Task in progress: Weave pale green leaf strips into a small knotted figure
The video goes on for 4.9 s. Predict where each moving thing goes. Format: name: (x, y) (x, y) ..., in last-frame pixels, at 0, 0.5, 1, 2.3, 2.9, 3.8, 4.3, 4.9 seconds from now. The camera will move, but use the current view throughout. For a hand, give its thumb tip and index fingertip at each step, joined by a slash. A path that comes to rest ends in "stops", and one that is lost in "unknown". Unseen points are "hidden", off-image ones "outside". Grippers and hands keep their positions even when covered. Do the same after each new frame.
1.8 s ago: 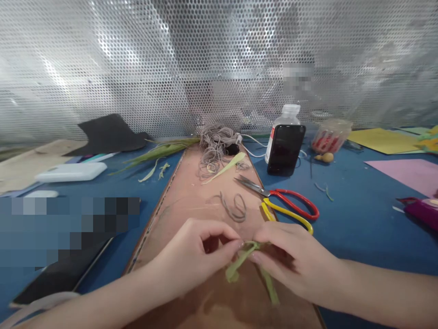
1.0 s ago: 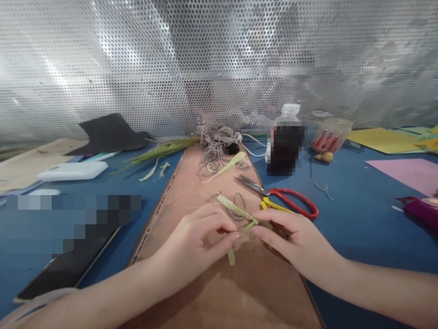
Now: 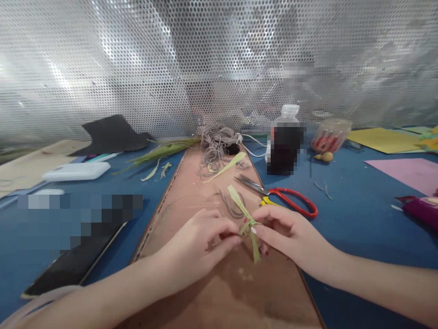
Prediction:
knotted pale green leaf strips: (250, 223) (252, 226) (252, 228) (258, 241) (259, 256) (245, 228) (247, 238) (251, 220)
left hand: (236, 239)/(241, 245) (243, 263)/(239, 253) (252, 249)/(247, 237) (231, 227)/(226, 242) (242, 244)/(243, 252) (246, 243)/(246, 252) (249, 257)/(253, 262) (230, 218)/(237, 224)
right hand: (251, 227)/(250, 226) (254, 229)/(256, 231) (253, 232)/(255, 235) (265, 238)/(261, 247) (272, 263)/(265, 262) (271, 225)/(257, 213) (256, 238)/(243, 229) (257, 232)/(248, 228)

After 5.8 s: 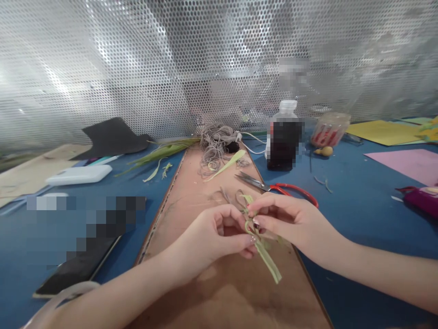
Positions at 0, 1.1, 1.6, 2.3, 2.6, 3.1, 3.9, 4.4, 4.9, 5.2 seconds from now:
knotted pale green leaf strips: (251, 226) (251, 227) (247, 220) (246, 220) (246, 219) (248, 219) (248, 215) (251, 217) (239, 209) (245, 217)
left hand: (255, 239)/(250, 231) (259, 231)/(253, 230) (255, 226)/(250, 230) (251, 231)/(251, 233) (251, 228)/(249, 230) (258, 235)/(252, 227) (247, 221)/(247, 222) (251, 224)/(252, 229) (242, 211)/(238, 217) (248, 220)/(245, 225)
right hand: (255, 218)/(249, 213) (253, 219)/(251, 212) (274, 253)/(251, 251) (261, 231)/(257, 236) (256, 223)/(258, 229) (255, 220)/(260, 230) (254, 221)/(252, 224) (251, 222)/(259, 240) (262, 230)/(248, 234) (259, 235)/(243, 236)

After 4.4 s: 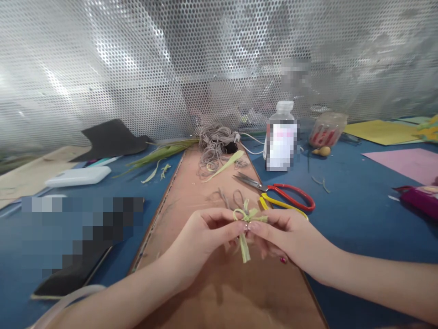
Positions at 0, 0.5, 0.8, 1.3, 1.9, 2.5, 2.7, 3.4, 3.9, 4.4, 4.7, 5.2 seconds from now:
knotted pale green leaf strips: (246, 218) (235, 209) (241, 217) (244, 222) (242, 225) (242, 225) (241, 225) (245, 227) (245, 226) (248, 232) stops
left hand: (246, 224)/(247, 229) (238, 212)/(234, 217) (243, 220)/(240, 225) (249, 226)/(246, 233) (249, 234)/(245, 239) (244, 234)/(245, 238) (244, 234)/(245, 237) (244, 236)/(245, 238) (244, 234)/(245, 238) (248, 242)/(244, 246) (247, 241)/(243, 246) (243, 240)/(242, 245)
right hand: (246, 222)/(255, 240) (258, 230)/(243, 234) (255, 235)/(238, 236) (259, 243)/(249, 245) (258, 231)/(249, 233) (255, 232)/(252, 239) (256, 229)/(254, 236) (255, 223)/(256, 229) (250, 220)/(257, 225) (253, 225)/(261, 235) (252, 223)/(254, 231) (256, 223)/(256, 227)

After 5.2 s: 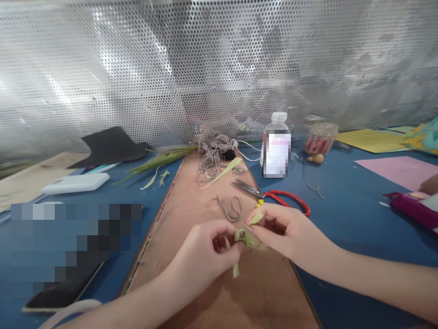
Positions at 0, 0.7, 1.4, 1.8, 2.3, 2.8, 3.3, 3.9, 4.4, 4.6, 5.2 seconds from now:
knotted pale green leaf strips: (245, 237) (243, 238) (244, 237) (244, 234) (237, 231) (237, 229) (237, 229) (238, 232) (244, 236) stops
left hand: (240, 246)/(239, 252) (243, 245)/(244, 250) (249, 243)/(246, 251) (243, 242)/(243, 249) (240, 238)/(242, 246) (238, 235)/(238, 245) (241, 235)/(238, 246) (245, 236)/(238, 246) (245, 240)/(246, 247) (248, 244)/(249, 247) (251, 243)/(247, 250)
right hand: (252, 229)/(253, 233) (249, 229)/(250, 236) (248, 228)/(253, 229) (251, 230)/(258, 221) (264, 234)/(240, 237) (257, 238)/(239, 235) (247, 234)/(241, 239) (252, 231)/(245, 237) (248, 228)/(244, 221) (249, 226)/(243, 223) (249, 225)/(248, 221)

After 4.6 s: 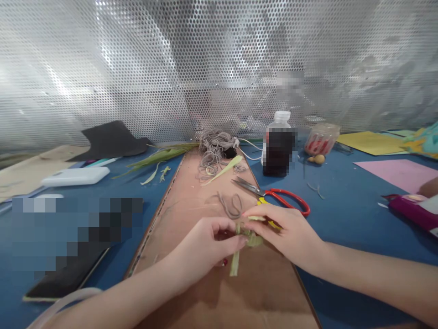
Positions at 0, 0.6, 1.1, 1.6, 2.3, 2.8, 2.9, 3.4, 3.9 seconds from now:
knotted pale green leaf strips: (246, 233) (247, 233) (246, 232) (243, 226) (241, 221) (242, 221) (242, 221) (245, 223) (248, 230)
left hand: (249, 240)/(250, 244) (252, 239)/(248, 246) (250, 239)/(250, 243) (244, 230)/(245, 239) (242, 224)/(236, 232) (245, 224)/(243, 228) (244, 224)/(243, 228) (246, 226)/(248, 230) (251, 230)/(257, 236)
right hand: (250, 222)/(244, 219) (250, 221)/(250, 218) (247, 224)/(244, 227) (257, 223)/(240, 219) (257, 223)/(244, 217) (255, 220)/(243, 217) (254, 220)/(244, 216) (260, 212)/(245, 206) (261, 226)/(247, 224)

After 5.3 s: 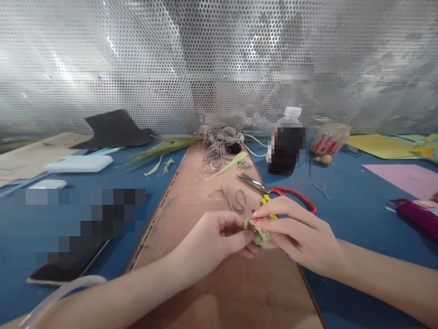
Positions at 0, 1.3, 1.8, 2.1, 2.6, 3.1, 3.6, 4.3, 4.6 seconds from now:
knotted pale green leaf strips: (257, 232) (264, 248) (261, 237) (250, 218) (249, 218) (248, 213) (255, 214) (242, 213) (240, 208)
left hand: (261, 232)/(260, 239) (264, 263)/(266, 269) (265, 245)/(269, 255) (255, 229)/(261, 231) (252, 224)/(255, 228) (249, 223)/(251, 225) (247, 221)/(247, 220) (250, 222)/(248, 230) (247, 213)/(244, 224)
right hand: (269, 226)/(256, 230) (260, 207)/(261, 203) (270, 195)/(268, 179) (262, 228)/(264, 223) (265, 222)/(258, 217) (260, 215)/(257, 202) (266, 214)/(259, 195) (258, 225)/(256, 203) (263, 212)/(273, 217)

